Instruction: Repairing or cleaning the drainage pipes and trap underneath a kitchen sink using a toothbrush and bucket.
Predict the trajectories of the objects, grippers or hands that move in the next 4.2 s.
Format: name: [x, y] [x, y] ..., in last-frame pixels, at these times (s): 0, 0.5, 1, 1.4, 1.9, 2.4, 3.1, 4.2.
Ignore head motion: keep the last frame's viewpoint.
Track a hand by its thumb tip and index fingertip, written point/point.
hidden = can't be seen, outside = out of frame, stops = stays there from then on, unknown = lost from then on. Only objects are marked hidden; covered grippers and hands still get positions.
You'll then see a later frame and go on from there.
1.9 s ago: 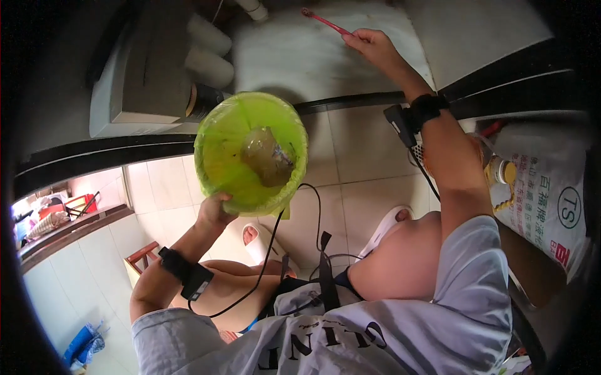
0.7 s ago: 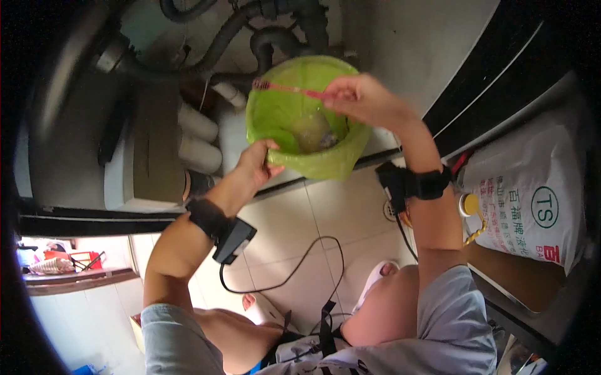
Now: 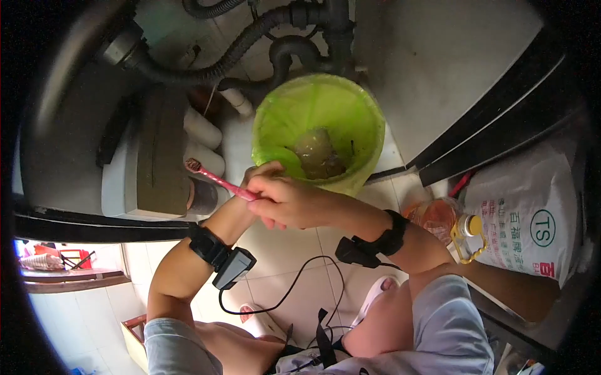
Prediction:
green bucket lined with a plastic bag: [318, 134] [302, 143] [278, 146] [280, 146] [311, 142] [250, 149] [248, 154] [249, 145]
red toothbrush: [230, 187] [220, 204] [243, 169] [256, 162] [256, 157] [256, 155] [267, 115] [214, 181]
left hand: [283, 176]/[283, 170] [262, 191]/[264, 179] [239, 180]/[246, 179] [242, 182]/[245, 179] [273, 177]/[276, 177] [229, 182]/[232, 182] [224, 182]/[226, 186] [229, 225]/[224, 210]
right hand: [255, 206]/[258, 208] [241, 223]/[245, 218] [254, 188]/[256, 184] [262, 179]/[266, 178] [263, 170]/[266, 166] [274, 159]/[281, 158] [282, 120]/[289, 114] [222, 187]/[228, 176]

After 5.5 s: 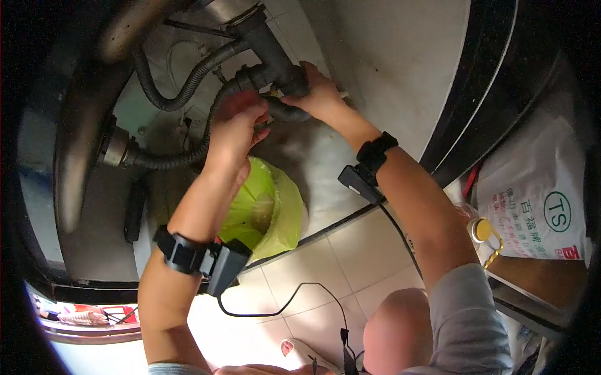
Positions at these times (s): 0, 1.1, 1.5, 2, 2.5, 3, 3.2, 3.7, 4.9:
dark gray drain pipe nut: [292, 79] [283, 82] [286, 81] [276, 86] [287, 77] [278, 81] [283, 83] [289, 87] [289, 87]
left hand: [267, 105]/[262, 96] [299, 73]/[260, 96] [302, 76]/[273, 99] [293, 88]/[266, 96] [296, 77]/[272, 95] [296, 81]/[266, 89] [295, 83]/[275, 83] [292, 91]/[280, 84] [297, 84]/[283, 80]
right hand: [287, 100]/[307, 61] [340, 123]/[339, 112] [345, 123]/[342, 116] [346, 123]/[336, 119] [348, 121]/[332, 119] [323, 132]/[328, 118] [315, 131]/[324, 113] [285, 112]/[292, 86] [291, 109]/[296, 89]

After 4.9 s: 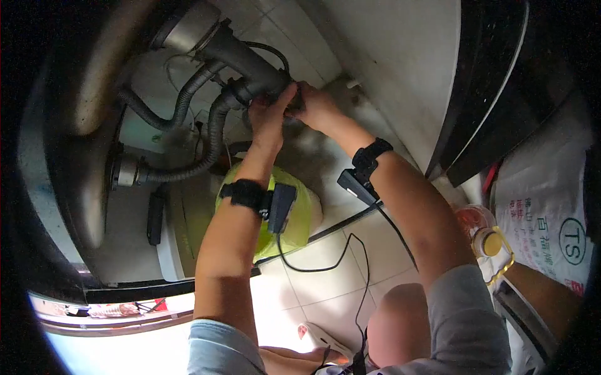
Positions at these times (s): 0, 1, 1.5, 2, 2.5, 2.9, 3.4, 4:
left hand: [296, 86]/[283, 81] [276, 98]/[279, 96] [269, 93]/[279, 93] [301, 79]/[296, 85] [304, 77]/[274, 88] [303, 78]/[272, 88] [296, 90]/[283, 84] [288, 99]/[280, 91]
right hand: [295, 109]/[299, 88] [278, 98]/[285, 67] [289, 91]/[301, 74] [305, 90]/[303, 75] [313, 107]/[305, 93] [307, 101]/[304, 86] [296, 108]/[301, 90] [291, 116]/[299, 89]

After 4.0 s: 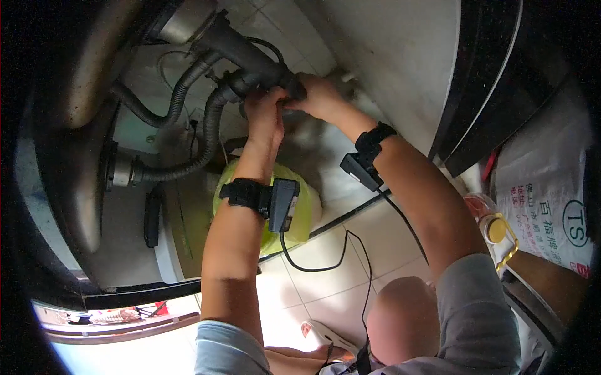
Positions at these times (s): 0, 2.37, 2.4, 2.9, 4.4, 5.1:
dark gray drain pipe nut: [290, 84] [281, 76] [284, 76] [286, 75] [288, 78] [283, 80]
left hand: [281, 92]/[273, 84] [287, 79]/[277, 78] [289, 81]/[280, 78] [272, 89]/[266, 84] [288, 79]/[273, 75] [293, 82]/[283, 77]
right hand: [285, 109]/[292, 82] [279, 53]/[281, 62] [279, 54]/[281, 63] [294, 57]/[288, 60] [290, 105]/[294, 78] [286, 106]/[295, 81]

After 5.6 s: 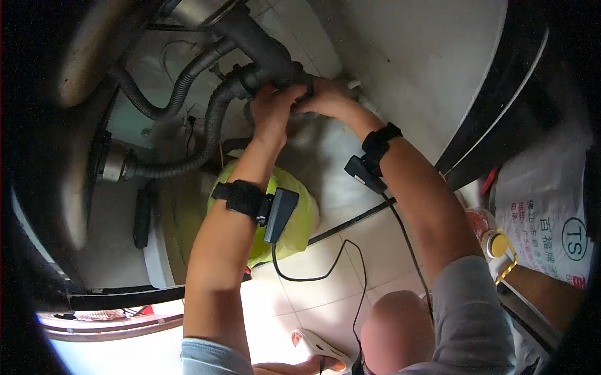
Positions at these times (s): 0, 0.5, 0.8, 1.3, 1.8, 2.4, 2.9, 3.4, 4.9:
left hand: [301, 88]/[290, 82] [298, 89]/[293, 86] [300, 89]/[293, 89] [291, 92]/[285, 87] [289, 95]/[283, 90] [300, 89]/[289, 81] [295, 95]/[287, 87] [289, 99]/[282, 90] [282, 96]/[277, 91]
right hand: [297, 111]/[298, 85] [289, 114]/[287, 90] [289, 109]/[292, 86] [285, 114]/[290, 92] [286, 111]/[292, 91] [286, 108]/[293, 88] [292, 113]/[293, 93] stops

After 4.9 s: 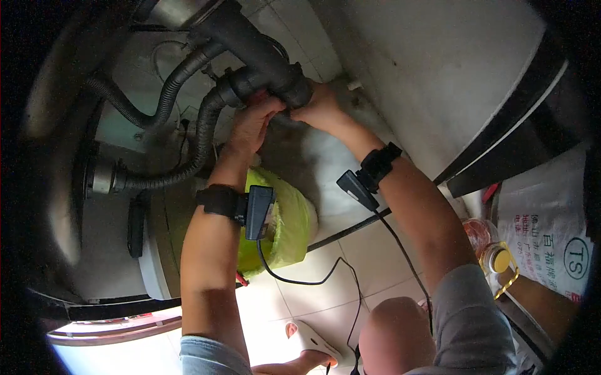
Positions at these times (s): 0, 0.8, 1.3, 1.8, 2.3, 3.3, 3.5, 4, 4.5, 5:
left hand: [278, 100]/[273, 95] [292, 86]/[268, 79] [263, 100]/[277, 90] [279, 96]/[279, 83] [299, 88]/[279, 79] [300, 82]/[285, 80] [293, 94]/[284, 87] [284, 98]/[274, 90] [275, 101]/[271, 89] [317, 84]/[283, 72]
right hand: [289, 115]/[292, 94] [292, 95]/[291, 84] [281, 101]/[294, 68] [288, 98]/[307, 70] [298, 90]/[308, 73] [296, 117]/[301, 82] [291, 118]/[302, 86] [296, 92]/[292, 77] [282, 94]/[299, 70] [302, 86]/[311, 62]

